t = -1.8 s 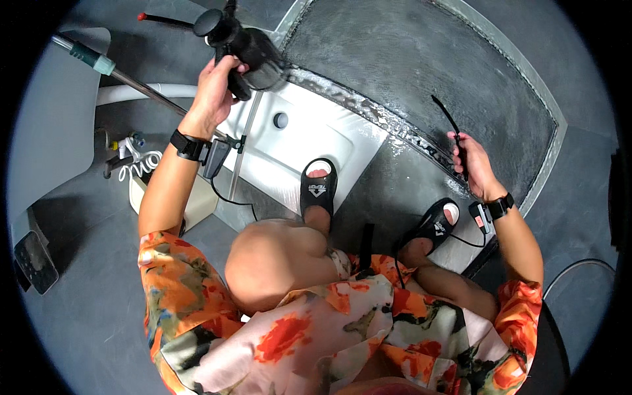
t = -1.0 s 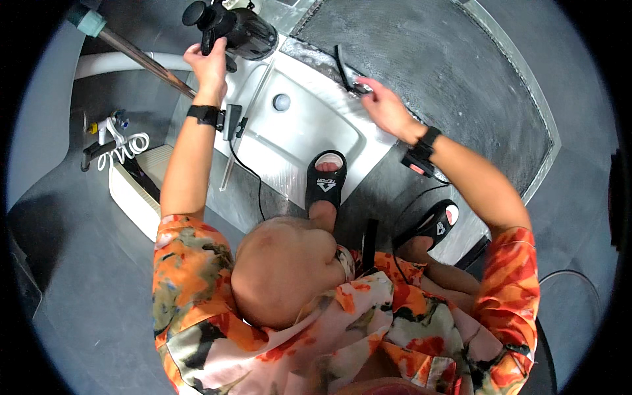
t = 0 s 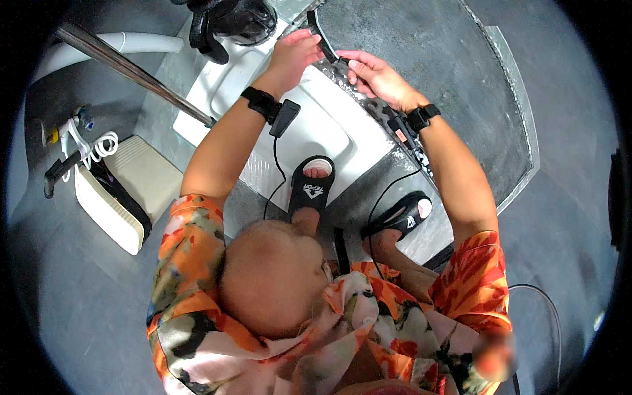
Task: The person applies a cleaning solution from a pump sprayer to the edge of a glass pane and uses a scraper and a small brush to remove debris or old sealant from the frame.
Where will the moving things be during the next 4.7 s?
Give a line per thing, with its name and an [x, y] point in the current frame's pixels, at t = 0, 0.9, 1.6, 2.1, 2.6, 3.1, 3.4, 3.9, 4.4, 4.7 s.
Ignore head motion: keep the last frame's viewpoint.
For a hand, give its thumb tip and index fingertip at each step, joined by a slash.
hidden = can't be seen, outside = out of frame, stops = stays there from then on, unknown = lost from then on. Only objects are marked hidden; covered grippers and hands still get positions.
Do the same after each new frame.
thin black crevice brush: [334, 56] [334, 69] [346, 77] [353, 83] [354, 72] [313, 39] [328, 20] outside outside [324, 8]
left hand: [314, 33]/[319, 32] [305, 7]/[318, 20] [311, 11]/[326, 29] [316, 11]/[334, 29] [297, 10]/[320, 13] [328, 93]/[325, 68] [320, 97]/[325, 70] [323, 90]/[326, 68] [333, 81]/[326, 45] [344, 83]/[317, 29]
right hand: [351, 62]/[337, 56] [353, 74]/[339, 87] [357, 85]/[343, 93] [363, 87]/[355, 105] [368, 81]/[350, 84] [333, 54]/[319, 42] [345, 35]/[329, 22] [358, 17]/[346, 2] [368, 19]/[354, 3] [356, 16]/[336, 3]

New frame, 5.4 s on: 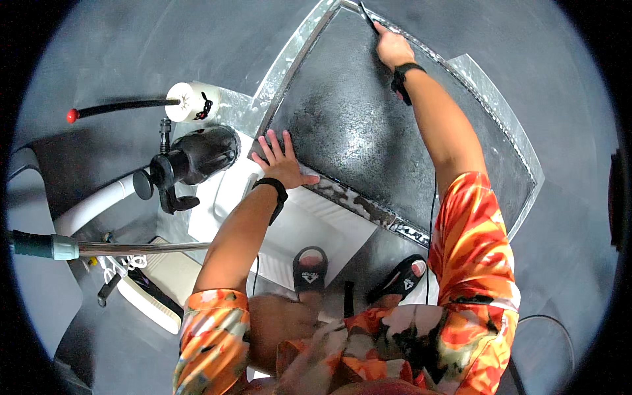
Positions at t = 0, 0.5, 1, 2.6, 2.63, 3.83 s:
thin black crevice brush: [373, 24] [381, 28] [460, 92] [526, 194] [524, 197] [471, 267]
left hand: [317, 182]/[281, 133] [314, 182]/[279, 131] [306, 177]/[273, 128] [401, 221]/[423, 200] [401, 221]/[423, 199] [409, 200]/[430, 191]
right hand: [385, 39]/[375, 23] [394, 42]/[386, 29] [461, 105]/[461, 88] [520, 201]/[527, 193] [519, 203]/[527, 195] [459, 269]/[471, 269]

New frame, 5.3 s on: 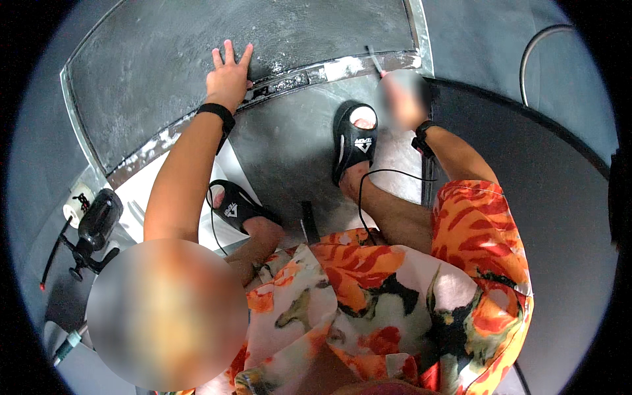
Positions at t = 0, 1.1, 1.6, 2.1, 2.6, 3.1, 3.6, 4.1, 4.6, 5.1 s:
thin black crevice brush: [380, 69] [339, 57] [237, 97] [357, 76] [308, 92] [296, 95] [282, 100] [325, 78] [279, 98] [235, 114]
left hand: [245, 83]/[251, 46] [229, 118]/[230, 80] [217, 124]/[210, 87] stops
right hand: [391, 91]/[384, 73] [373, 57]/[343, 55] [271, 91]/[240, 92] [394, 83]/[362, 76] [346, 99]/[314, 91] [334, 97]/[302, 94] [315, 103]/[286, 97] [339, 98]/[329, 77] [290, 127]/[283, 102] [249, 141]/[240, 114]

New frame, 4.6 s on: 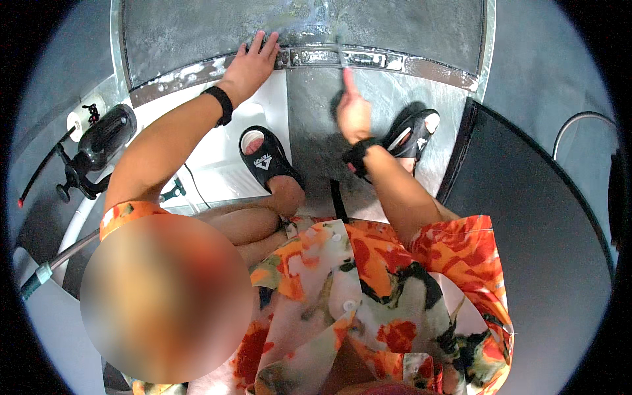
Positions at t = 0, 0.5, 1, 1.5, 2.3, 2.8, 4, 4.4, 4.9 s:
thin black crevice brush: [346, 66] [299, 65] [316, 67] [410, 79] [382, 70] [388, 64] [255, 69] [172, 97] [171, 64]
left hand: [257, 63]/[274, 43] [256, 61]/[275, 42] [258, 63]/[276, 44] [261, 69]/[281, 42] [278, 68]/[293, 45] [242, 72]/[260, 50] [150, 91]/[145, 92] [136, 98]/[144, 106] [170, 93]/[149, 88]
right hand: [347, 97]/[348, 71] [304, 96]/[304, 67] [322, 97]/[322, 70] [397, 97]/[413, 84] [375, 96]/[384, 73] [392, 88]/[392, 65] [257, 96]/[259, 67] [192, 119]/[180, 93] [195, 64]/[174, 61]

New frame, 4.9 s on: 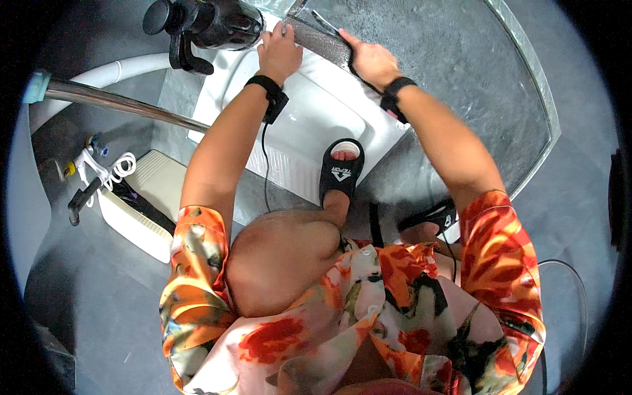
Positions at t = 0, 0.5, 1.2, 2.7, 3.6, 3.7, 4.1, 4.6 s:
thin black crevice brush: [338, 32] [330, 26] [361, 45] [480, 177] [477, 181] [469, 168] [484, 191] [484, 206]
left hand: [300, 48]/[288, 24] [317, 47]/[287, 25] [318, 50]/[287, 26] [362, 107]/[399, 91] [358, 90]/[391, 69] [388, 121]/[425, 120] [412, 133]/[436, 132] [412, 127]/[435, 133]
right hand: [358, 55]/[341, 32] [351, 39]/[333, 26] [389, 63]/[365, 44] [489, 195]/[484, 176] [489, 198]/[481, 180] [480, 188]/[473, 169] [498, 207]/[488, 190] [483, 220]/[482, 206]

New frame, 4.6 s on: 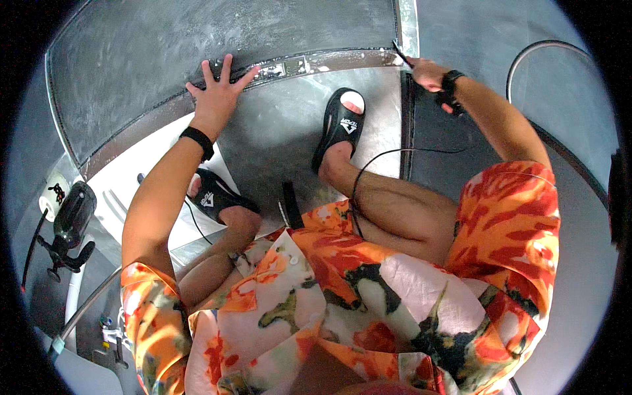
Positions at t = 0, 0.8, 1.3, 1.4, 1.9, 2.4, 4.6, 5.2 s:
thin black crevice brush: [408, 61] outside outside outside outside outside hidden hidden
left hand: [226, 92]/[251, 67] [224, 104]/[249, 79] [229, 103]/[256, 80] [224, 107]/[249, 83] [231, 102]/[219, 61] [214, 115]/[195, 72] [226, 102]/[206, 57] [171, 125]/[138, 108]
right hand: [420, 76]/[409, 62] outside outside outside outside outside unknown

